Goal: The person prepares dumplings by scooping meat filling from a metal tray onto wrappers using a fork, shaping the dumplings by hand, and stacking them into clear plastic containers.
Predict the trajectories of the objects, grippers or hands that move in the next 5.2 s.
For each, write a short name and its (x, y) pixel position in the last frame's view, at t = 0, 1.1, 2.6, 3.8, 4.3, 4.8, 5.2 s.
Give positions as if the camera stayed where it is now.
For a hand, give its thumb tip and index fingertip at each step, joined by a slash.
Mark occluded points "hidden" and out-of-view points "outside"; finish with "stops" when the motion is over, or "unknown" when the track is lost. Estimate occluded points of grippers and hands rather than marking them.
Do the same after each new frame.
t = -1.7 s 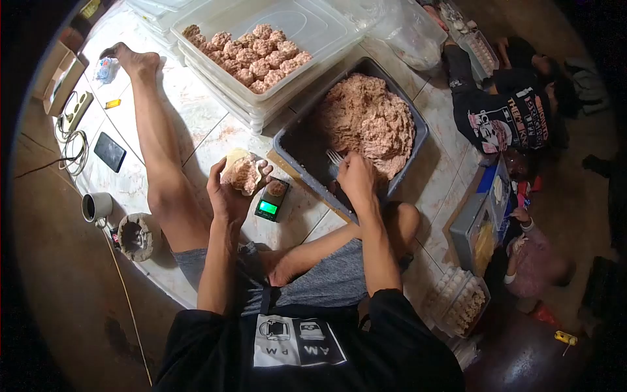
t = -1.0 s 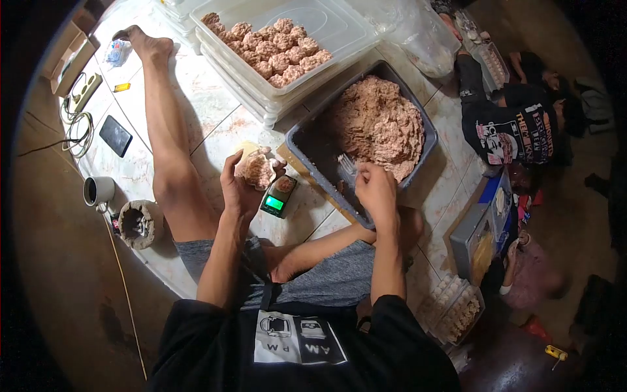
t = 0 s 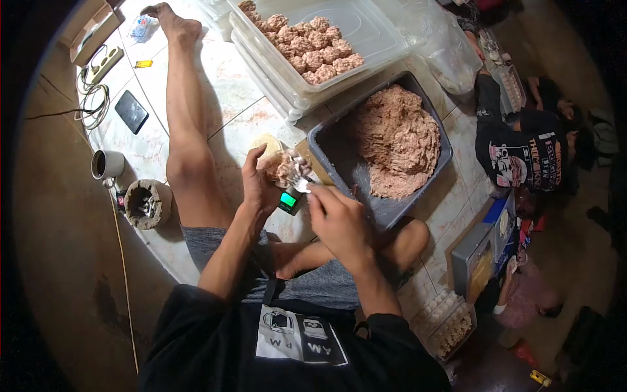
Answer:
metal fork with blue handle: (305, 186) (344, 185) (320, 210) (352, 181) (319, 203) (313, 206) (403, 202)
meat dumpling: (286, 169) (291, 170) (300, 184) (305, 177) (311, 184) (306, 187) (267, 165)
left hand: (261, 145)/(291, 150) (307, 180)/(299, 165) (326, 201)/(308, 188) (318, 196)/(309, 187) (310, 200)/(313, 180) (316, 181)/(304, 169) (295, 158)/(280, 167)
right hand: (313, 197)/(313, 187) (343, 192)/(340, 190) (321, 214)/(326, 222) (355, 192)/(358, 200) (324, 205)/(330, 214) (323, 212)/(324, 217) (401, 200)/(405, 202)

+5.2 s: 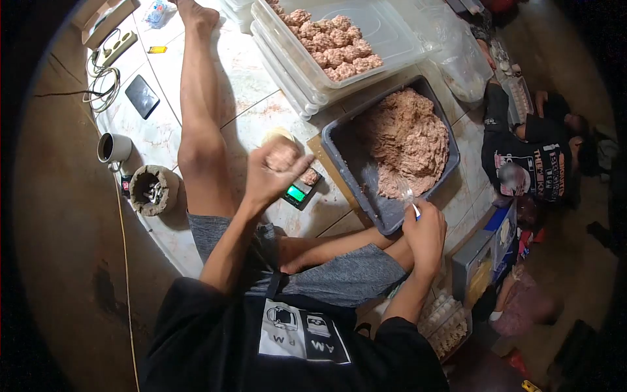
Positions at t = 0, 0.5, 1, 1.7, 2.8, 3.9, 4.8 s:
metal fork with blue handle: (411, 203) (391, 206) (391, 206) (391, 206) (391, 206) (394, 181) (407, 148)
meat dumpling: (309, 176) (313, 174) (346, 65) hidden hidden hidden hidden
meat dumpling: (282, 157) (283, 165) (287, 159) (309, 173) outside hidden hidden
left hand: (311, 152)/(295, 160) (310, 159)/(289, 168) (309, 162)/(295, 157) (310, 182)/(310, 164) (276, 133)/(270, 129) (285, 137)/(281, 132) (281, 133)/(291, 127)
right hand: (411, 201)/(414, 203) (297, 192)/(299, 173) (352, 86)/(351, 52) outside outside (385, 192)/(388, 194) (405, 153)/(403, 155)

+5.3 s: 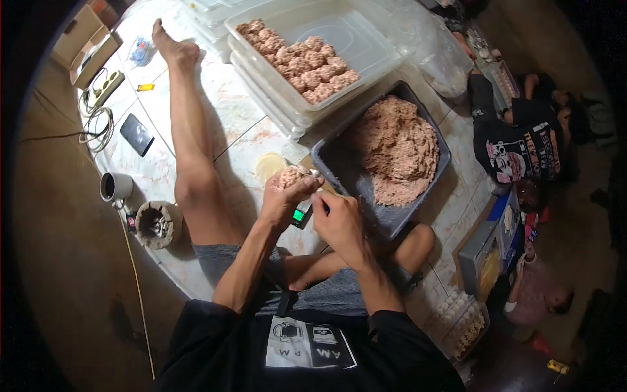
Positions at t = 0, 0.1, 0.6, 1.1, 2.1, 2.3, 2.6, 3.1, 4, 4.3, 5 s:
metal fork with blue handle: (319, 193) (314, 199) (319, 198) (317, 197) (331, 210) (346, 198) (337, 216) (350, 198) (363, 208) (332, 207) (348, 207)
meat dumpling: (293, 178) (288, 180) (301, 186) (303, 187) (304, 200) (289, 188) (297, 181) (306, 192) (309, 195) (307, 197) (299, 189)
left hand: (309, 178)/(310, 174) (305, 176)/(304, 175) (270, 159)/(309, 171) (266, 161)/(304, 171) (323, 210)/(313, 197) (321, 200)/(306, 187) (335, 206)/(311, 175) (332, 211)/(322, 191) (332, 208)/(314, 191) (313, 204)/(311, 194) (328, 194)/(310, 183)
right hand: (315, 198)/(318, 206) (323, 202)/(326, 209) (325, 211)/(328, 209) (324, 204)/(329, 201) (337, 214)/(329, 206) (350, 209)/(347, 202) (348, 219)/(345, 208) (356, 211)/(354, 209) (365, 218)/(368, 216) (338, 219)/(340, 221) (355, 214)/(357, 217)

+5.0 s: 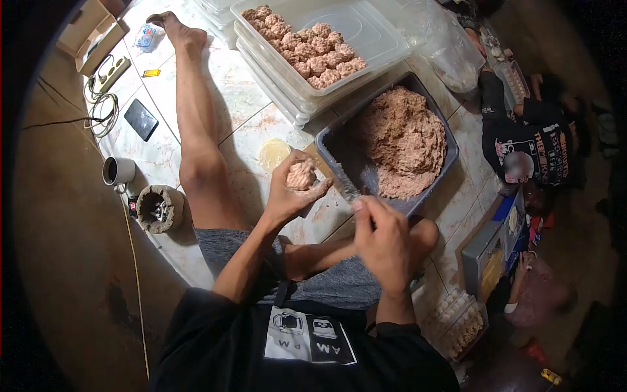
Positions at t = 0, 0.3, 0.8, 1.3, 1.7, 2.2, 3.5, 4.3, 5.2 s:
metal fork with blue handle: (350, 195) (332, 203) (420, 162) (331, 210) (331, 203) (400, 181) (376, 153) (334, 188) (407, 163)
meat dumpling: (301, 175) (315, 191) (319, 194) (318, 196) (320, 191) (304, 194) (307, 182) stops
meat dumpling: hidden hidden hidden hidden hidden hidden (278, 152) (303, 173) (274, 157)
left hand: (330, 181)/(312, 170) (328, 191)/(321, 183) (340, 201)/(330, 188) (323, 203)/(323, 196) (333, 199)/(326, 191) (333, 201)/(317, 199) (284, 162)/(283, 153) (320, 174)/(318, 164) (253, 141)/(281, 137)
right hand: (357, 203)/(358, 207) (344, 212)/(346, 216) (425, 167)/(425, 166) (346, 215)/(350, 213) (342, 210)/(348, 209) (405, 190)/(405, 192) (384, 151)/(383, 155) (335, 192)/(337, 192) (406, 166)/(406, 169)

